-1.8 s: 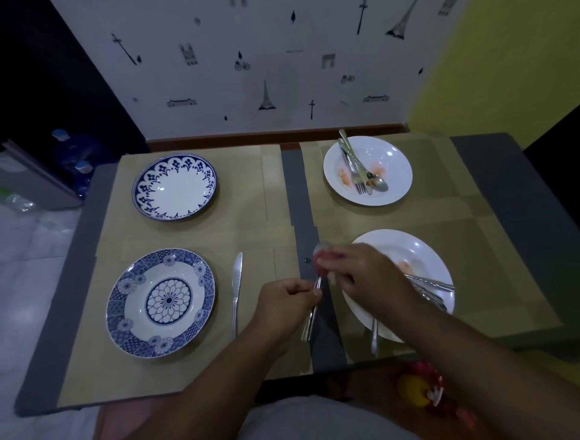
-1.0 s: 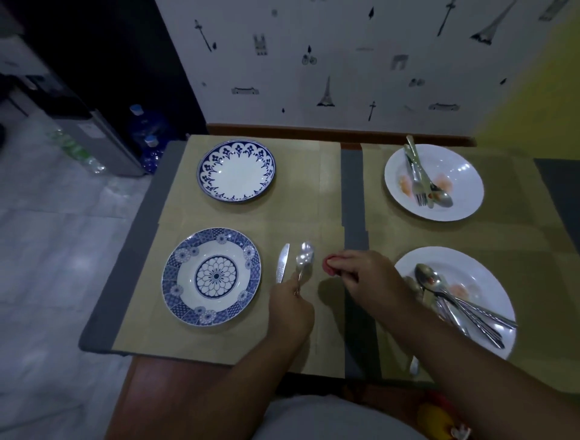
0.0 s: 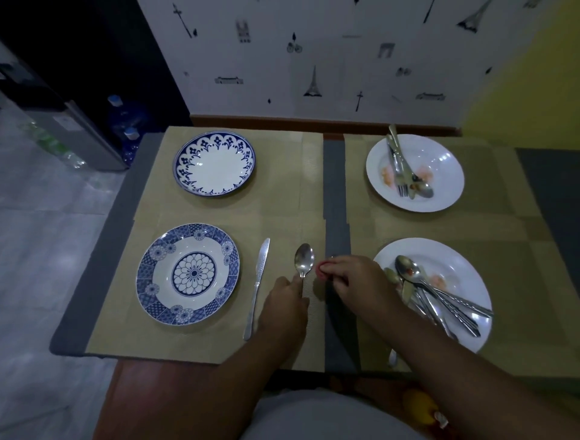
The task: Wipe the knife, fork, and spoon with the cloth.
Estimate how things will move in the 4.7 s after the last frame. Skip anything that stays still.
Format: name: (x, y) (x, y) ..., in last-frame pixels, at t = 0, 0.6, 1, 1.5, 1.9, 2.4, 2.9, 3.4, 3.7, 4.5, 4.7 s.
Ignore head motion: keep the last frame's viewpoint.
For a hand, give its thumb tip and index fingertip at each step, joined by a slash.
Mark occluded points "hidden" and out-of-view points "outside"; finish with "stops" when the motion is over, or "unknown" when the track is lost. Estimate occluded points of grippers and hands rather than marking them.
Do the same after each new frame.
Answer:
red cloth: (323, 269) (458, 275) (477, 292) (472, 291) (489, 293) (544, 264) (421, 268) (414, 261) (404, 258) (399, 255) (378, 267)
steel fork: hidden hidden hidden hidden hidden (468, 262) (404, 261) (395, 269) (386, 290) (367, 264) (377, 263)
steel spoon: (439, 289) (439, 289) (443, 288) (438, 287) (434, 276) (428, 291) (421, 309) (412, 331) stops
left hand: (306, 295)/(306, 284) (425, 300)/(429, 294) (452, 322)/(453, 315) (435, 304)/(432, 296) (455, 299)/(453, 296) (472, 249)/(465, 246) (396, 257)/(405, 262) (372, 273)/(379, 270) (389, 303)/(388, 293) (363, 275)/(368, 272) (357, 278)/(370, 293)
right hand: (335, 275)/(321, 264) (470, 287)/(456, 268) (487, 305)/(477, 287) (481, 302)/(472, 285) (498, 301)/(489, 285) (548, 268)/(544, 248) (426, 283)/(421, 264) (430, 272)/(419, 253) (416, 268)/(408, 250) (404, 264)/(399, 243) (385, 276)/(379, 253)

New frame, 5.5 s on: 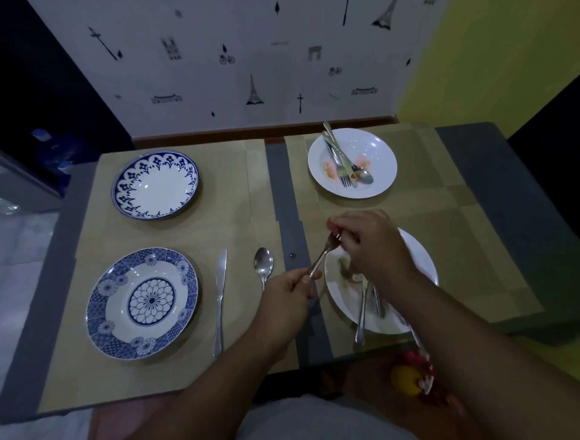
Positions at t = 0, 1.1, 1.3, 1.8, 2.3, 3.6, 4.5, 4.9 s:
red cloth: (333, 227) (314, 233) (287, 265) (269, 280) (299, 278) (371, 274) (342, 213) (315, 247)
steel fork: (320, 259) (279, 272) (237, 289) (238, 287) (241, 284) stops
steel table knife: hidden hidden hidden hidden hidden (348, 310) (326, 260) (304, 252)
left hand: (305, 274)/(324, 271) (273, 299)/(282, 299) (240, 311)/(245, 303) (242, 310)/(245, 305) (270, 290)/(271, 280) (348, 316)/(352, 324) (310, 289)/(320, 288) (289, 271)/(304, 282)
right hand: (346, 234)/(331, 225) (324, 237)/(310, 226) (297, 269)/(281, 256) (277, 283)/(264, 273) (301, 274)/(287, 264) (376, 276)/(365, 261) (354, 217)/(340, 211) (323, 253)/(310, 235)

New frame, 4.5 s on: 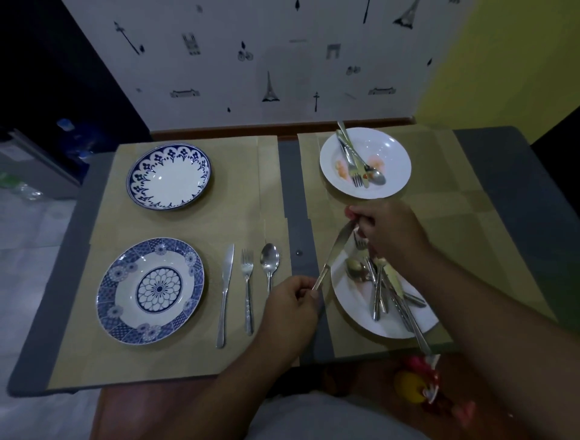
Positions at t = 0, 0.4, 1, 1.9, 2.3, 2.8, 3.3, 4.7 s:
red cloth: (352, 213) (322, 245) (307, 248) (293, 258) (333, 210) (326, 221) (299, 201) (263, 209)
steel table knife: (332, 259) (311, 249) (308, 254) (299, 248) (298, 253) (262, 235) (248, 211) (232, 176)
left hand: (314, 287)/(324, 287) (294, 268)/(308, 279) (289, 274)/(300, 286) (290, 278)/(303, 276) (276, 282)/(282, 277) (276, 253)/(276, 257) (237, 195)/(252, 196) (239, 216)/(236, 182)
right hand: (363, 217)/(349, 211) (330, 252)/(317, 233) (319, 257)/(306, 249) (308, 267)/(293, 256) (345, 210)/(328, 209) (329, 218)/(315, 210) (302, 200)/(287, 191) (264, 204)/(253, 192)

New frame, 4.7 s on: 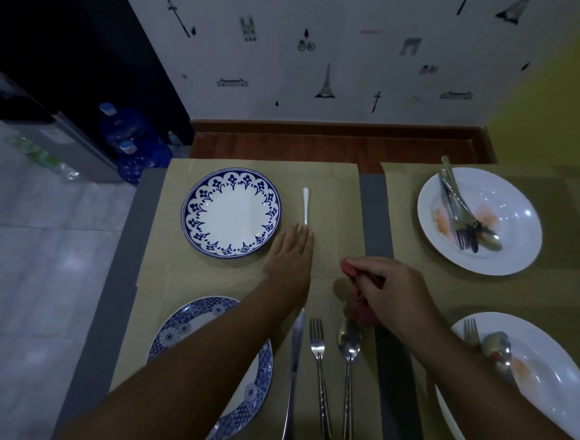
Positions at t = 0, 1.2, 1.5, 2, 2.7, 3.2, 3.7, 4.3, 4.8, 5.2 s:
red cloth: (357, 286) (569, 428) outside outside (537, 395) (548, 355) (487, 410) (543, 388) (487, 417) (485, 401)
steel table knife: (305, 218) (294, 212) stops
steel fork: (509, 379) (509, 379) (509, 379) (501, 370) (570, 412) outside (523, 422) (500, 421) outside outside
left hand: (309, 268)/(310, 226) (487, 394)/(472, 353) (513, 419)/(491, 414) (491, 366)/(489, 379) (533, 414)/(547, 429) outside (489, 432)/(503, 428) (478, 414)/(492, 421) outside/(495, 436) outside/(480, 426)
right hand: (357, 276)/(344, 259) (567, 385)/(546, 373) outside/(574, 395) (578, 411)/(570, 395) (551, 421)/(537, 390) (558, 372)/(544, 348) outside/(488, 406) (547, 408)/(540, 375) outside/(487, 411) (512, 432)/(489, 407)

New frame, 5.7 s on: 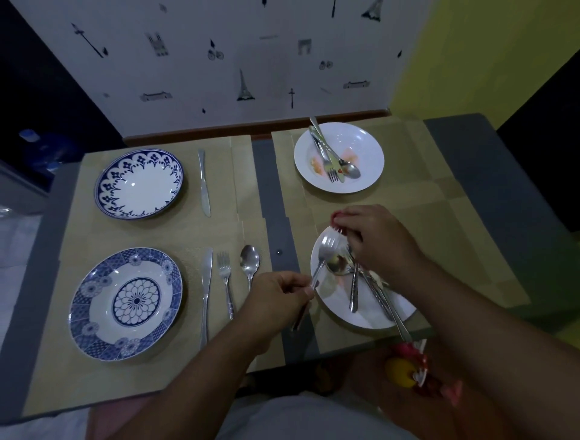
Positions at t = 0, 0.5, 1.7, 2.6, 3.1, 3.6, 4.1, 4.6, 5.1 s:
red cloth: (337, 221) (323, 233) (305, 227) (276, 221) (259, 219) (253, 217) (341, 231) (395, 267) (378, 264)
steel fork: (314, 278) (302, 259) (252, 228) (232, 185) (217, 179) (220, 174) (222, 180) stops
steel spoon: (354, 281) (354, 281) (354, 281) (354, 281) (354, 281) (354, 281) (354, 281) (361, 262) (375, 266)
left hand: (307, 288)/(315, 283) (293, 269)/(303, 264) (251, 240)/(250, 233) (226, 194)/(242, 180) (230, 205)/(223, 175) (230, 198)/(225, 169) (289, 222)/(281, 189) (366, 285)/(353, 285) (364, 279)/(368, 286)
right hand: (352, 232)/(334, 221) (337, 245)/(321, 227) (315, 235)/(300, 217) (280, 231)/(267, 213) (263, 228)/(251, 208) (257, 227)/(245, 207) (340, 229)/(332, 212) (391, 270)/(384, 252) (385, 278)/(372, 259)

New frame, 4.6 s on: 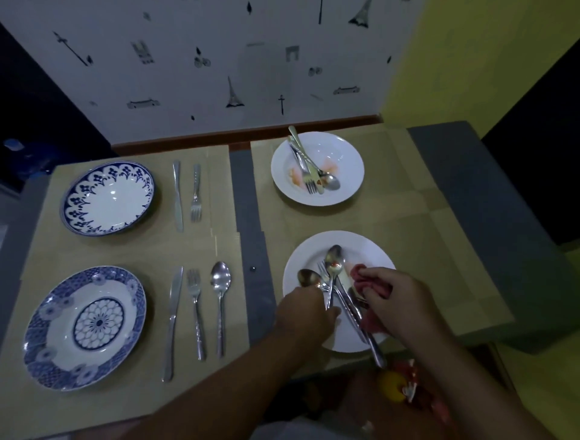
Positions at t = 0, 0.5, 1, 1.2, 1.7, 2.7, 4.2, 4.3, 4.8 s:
red cloth: (367, 287) (349, 285) (330, 277) (342, 247) (328, 296) (306, 252) (318, 259) (305, 265) (346, 258)
steel spoon: (332, 281) (341, 286) (325, 295) (318, 291) (298, 284) (296, 288) (298, 292) (296, 293) (284, 279)
left hand: (338, 305)/(326, 305) (335, 300)/(339, 307) (319, 317)/(326, 323) (306, 314)/(312, 316) (283, 293)/(299, 300) (279, 297)/(294, 307) (285, 302)/(300, 300) (285, 300)/(300, 298) (273, 292)/(289, 292)
right hand: (363, 290)/(356, 271) (356, 299)/(342, 279) (343, 292)/(329, 278) (351, 259)/(339, 247) (318, 296)/(314, 275) (314, 256)/(306, 246) (325, 263)/(318, 251) (312, 275)/(306, 262) (340, 253)/(335, 239)

